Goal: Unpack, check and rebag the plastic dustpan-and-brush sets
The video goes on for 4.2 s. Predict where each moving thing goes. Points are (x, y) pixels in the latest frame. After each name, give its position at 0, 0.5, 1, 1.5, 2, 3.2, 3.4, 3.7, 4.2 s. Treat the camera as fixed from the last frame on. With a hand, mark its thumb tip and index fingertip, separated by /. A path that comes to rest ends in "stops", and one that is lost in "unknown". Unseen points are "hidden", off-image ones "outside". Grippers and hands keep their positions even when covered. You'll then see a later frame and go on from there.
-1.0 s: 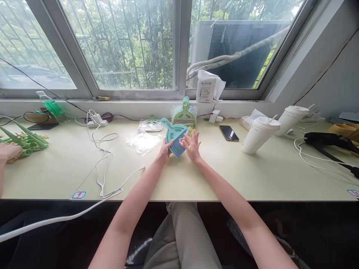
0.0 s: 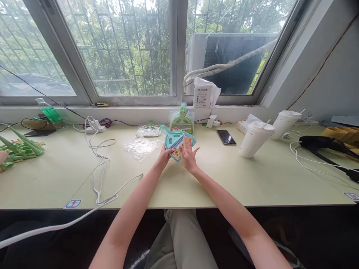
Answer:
teal dustpan-and-brush set: (177, 142) (178, 142) (177, 141) (175, 140) (180, 142) (178, 151) (177, 149) (177, 145) (178, 145)
clear plastic bag: (141, 147) (141, 147) (141, 147) (141, 147) (141, 147) (148, 141) (157, 135) (161, 132) (168, 137)
left hand: (176, 150)/(173, 141) (175, 148)/(174, 138) (173, 146)/(171, 138) (172, 147)/(170, 137) (162, 142)/(161, 140) (153, 146)/(153, 146) (159, 144)/(161, 145) (164, 143)/(166, 141) (168, 144)/(172, 140)
right hand: (181, 145)/(185, 135) (186, 145)/(188, 142) (186, 146)/(188, 141) (185, 145)/(186, 142) (186, 146)/(189, 143) (186, 150)/(186, 148) (185, 150)/(185, 147) (184, 148)/(185, 145) (182, 147)/(184, 145)

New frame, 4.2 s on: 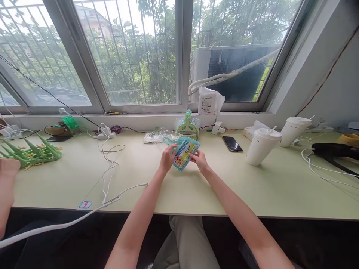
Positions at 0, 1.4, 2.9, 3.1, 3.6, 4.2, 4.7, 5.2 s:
teal dustpan-and-brush set: (183, 150) (187, 143) (186, 141) (186, 140) (186, 141) (187, 139) (190, 138) (191, 139)
colorful printed label card: (186, 155) (190, 149) (188, 148) (188, 148) (188, 147) (191, 147) (193, 146) (193, 145)
clear plastic bag: (174, 143) (185, 139) (187, 139) (187, 139) (186, 140) (187, 140) (189, 138) (190, 139)
left hand: (174, 150)/(177, 145) (185, 152)/(187, 147) (181, 150)/(180, 144) (180, 151)/(180, 144) (181, 150)/(179, 143) (183, 152)/(183, 144) (189, 155)/(191, 150) (186, 152)/(188, 146)
right hand: (188, 153)/(190, 151) (193, 149)/(196, 147) (199, 144)/(198, 144) (194, 148)/(197, 146) (194, 148)/(196, 144) (192, 149)/(196, 142) (193, 148)/(199, 141) (194, 149)/(197, 146)

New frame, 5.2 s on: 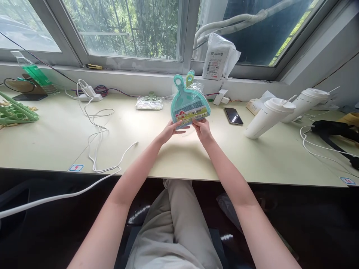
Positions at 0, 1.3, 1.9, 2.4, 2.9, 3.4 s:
teal dustpan-and-brush set: (189, 105) (186, 109) (176, 112) (181, 116) (183, 121) (182, 116)
colorful printed label card: (191, 114) (188, 116) (177, 118) (182, 121) (183, 127) (181, 121)
clear plastic bag: (189, 105) (187, 108) (176, 112) (181, 116) (183, 121) (182, 116)
left hand: (182, 121)/(185, 115) (180, 121)/(180, 116) (168, 121)/(169, 117) (174, 127)/(176, 124) (177, 122)/(174, 116) (172, 119)/(170, 116)
right hand: (192, 119)/(195, 115) (189, 120)/(191, 115) (196, 121)/(192, 113) (200, 115)/(197, 117) (195, 120)/(198, 113) (196, 116)/(198, 111)

